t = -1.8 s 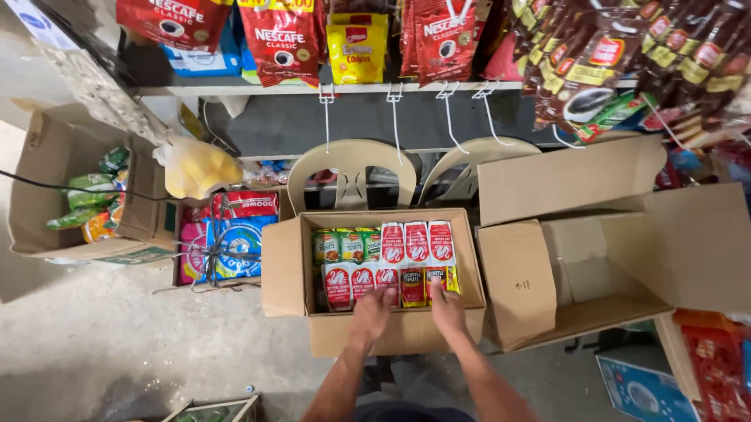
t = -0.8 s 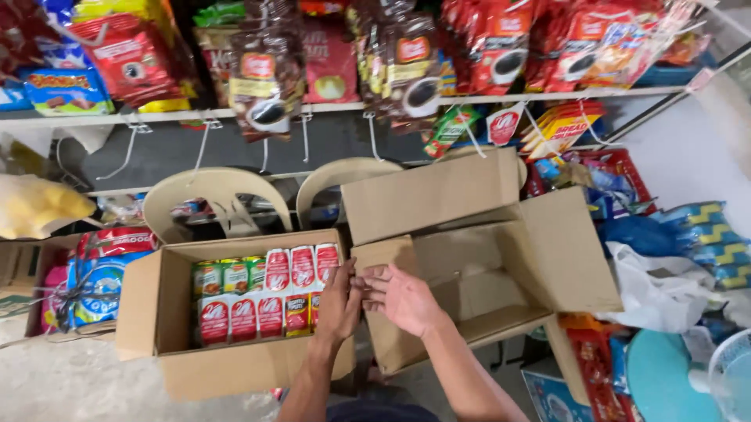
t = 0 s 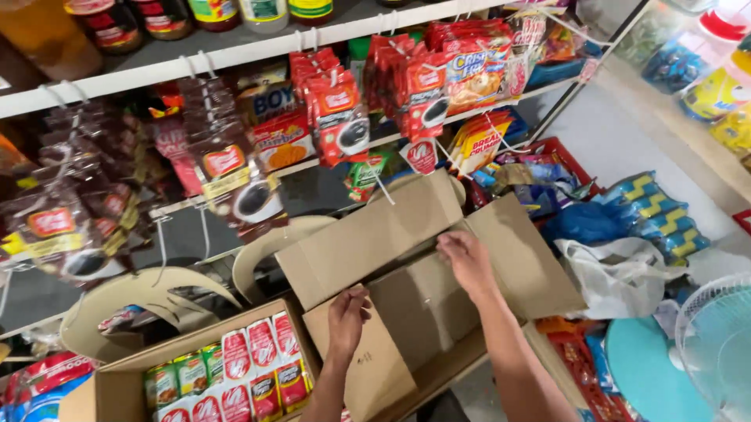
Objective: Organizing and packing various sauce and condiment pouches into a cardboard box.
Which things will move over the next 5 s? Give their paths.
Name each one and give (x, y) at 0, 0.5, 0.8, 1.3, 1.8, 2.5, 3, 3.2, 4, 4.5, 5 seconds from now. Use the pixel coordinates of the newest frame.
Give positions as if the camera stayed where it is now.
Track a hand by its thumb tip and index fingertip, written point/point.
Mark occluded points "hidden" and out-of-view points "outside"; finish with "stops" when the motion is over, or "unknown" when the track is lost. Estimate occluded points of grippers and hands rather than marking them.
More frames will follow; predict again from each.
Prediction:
red and white soy sauce pouch: (419, 155) (419, 155) (405, 160) (448, 178) (472, 208) (387, 311) outside outside (122, 411) outside outside
left hand: (358, 295)/(367, 295) (499, 202)/(494, 193) (472, 180)/(472, 174) (465, 179)/(449, 176) (469, 193)/(470, 191) (375, 306)/(373, 307) outside outside outside/(85, 421) outside/(9, 418) outside
right hand: (445, 241)/(440, 242) (445, 144)/(441, 141) (409, 156)/(411, 154) (445, 182)/(438, 182) (467, 209)/(462, 207) (386, 300)/(391, 301) outside outside outside/(129, 415) outside/(63, 407) outside/(127, 410)

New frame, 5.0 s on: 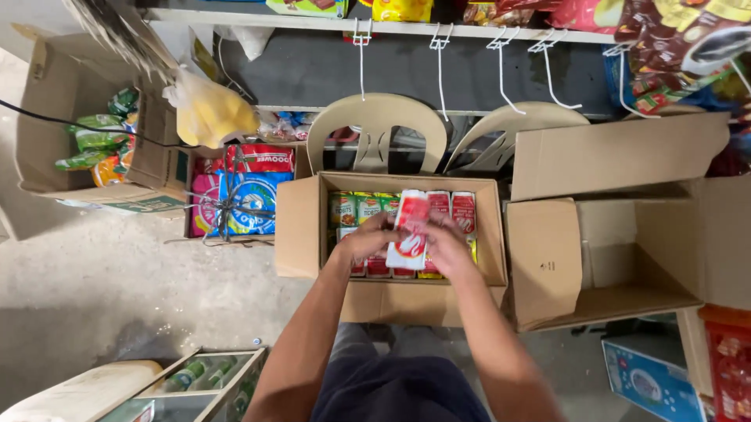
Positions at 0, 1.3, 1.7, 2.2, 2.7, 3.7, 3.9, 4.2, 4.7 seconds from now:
red and white soy sauce pouch: (410, 229) (387, 199) (370, 200) stops
left hand: (403, 234)/(403, 223) (389, 216)/(388, 188) (392, 220)/(390, 195) (387, 238)/(385, 233) (369, 239)/(367, 254) (336, 245)/(350, 245) (324, 256)/(356, 268) (330, 213)/(351, 197) (311, 233)/(300, 269)
right hand: (425, 220)/(425, 207) (404, 216)/(408, 190) (406, 216)/(415, 194) (396, 243)/(396, 235) (382, 231)/(386, 240) (396, 409)/(361, 336) (346, 356)/(341, 292) (343, 249)/(366, 212) (385, 213)/(393, 242)

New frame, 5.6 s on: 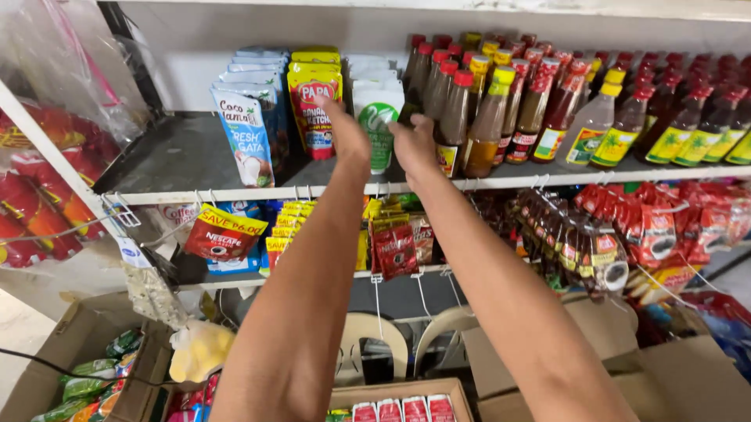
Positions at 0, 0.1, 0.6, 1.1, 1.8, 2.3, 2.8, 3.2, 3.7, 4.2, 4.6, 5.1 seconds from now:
green and white vinegar pouch: (378, 127) (377, 123) (368, 122) (376, 90) (360, 249) (344, 389) outside outside outside outside outside outside
left hand: (322, 95)/(341, 99) (327, 104)/(347, 106) (358, 136)/(353, 128) (364, 99)/(356, 95) (326, 284)/(363, 253) (226, 389)/(299, 329) outside outside/(322, 418) outside outside outside outside
right hand: (391, 120)/(414, 112) (389, 122)/(409, 116) (375, 140)/(375, 125) (374, 113)/(384, 93) (381, 300)/(387, 275) outside outside outside outside outside outside outside

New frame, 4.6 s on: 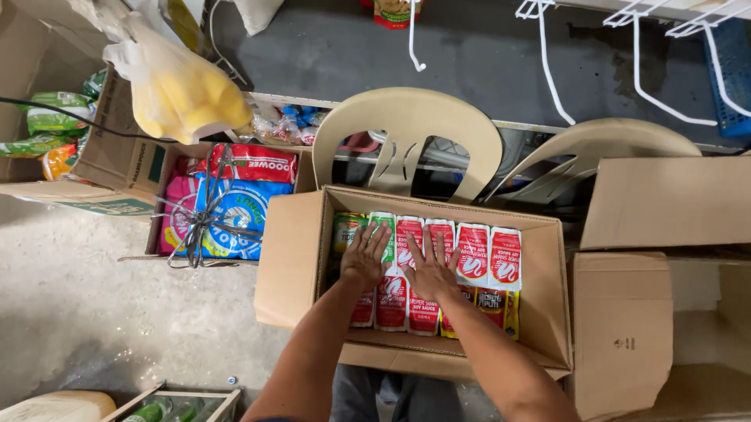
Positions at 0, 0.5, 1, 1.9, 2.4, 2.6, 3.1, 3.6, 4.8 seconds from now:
left hand: (390, 262)/(389, 229) (393, 264)/(391, 228) (405, 263)/(397, 230) (408, 378)/(426, 321) unknown
right hand: (402, 263)/(409, 234) (402, 264)/(417, 235) (400, 274)/(418, 239) (473, 344)/(402, 337) unknown

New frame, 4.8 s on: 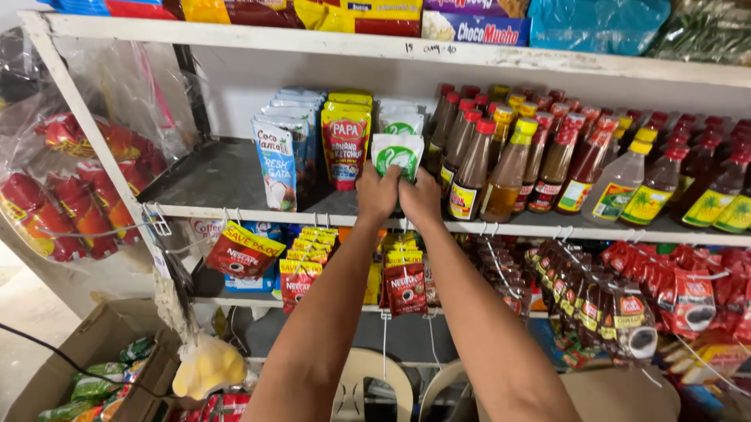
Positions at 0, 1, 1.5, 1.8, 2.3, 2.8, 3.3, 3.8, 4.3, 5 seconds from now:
green and white vinegar pouch: (397, 162) (339, 277) outside outside outside outside outside outside stops
left hand: (395, 167)/(380, 167) (327, 282)/(344, 264) outside/(295, 394) outside/(271, 410) outside outside outside outside outside outside
right hand: (399, 175)/(402, 174) (330, 338)/(353, 283) outside outside outside outside outside outside outside outside

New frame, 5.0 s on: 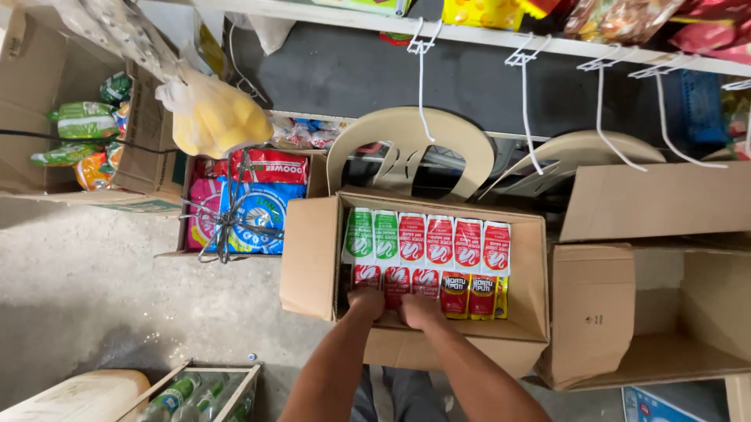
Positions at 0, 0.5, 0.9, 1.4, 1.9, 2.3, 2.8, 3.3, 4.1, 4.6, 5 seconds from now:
green and white vinegar pouch: hidden hidden hidden hidden hidden hidden hidden hidden (441, 363) (401, 332) (499, 323)
left hand: (377, 305)/(376, 299) (381, 306)/(384, 300) (410, 320)/(397, 316) unknown
right hand: (404, 308)/(406, 306) (384, 284)/(384, 283) (420, 247)/(381, 246) unknown

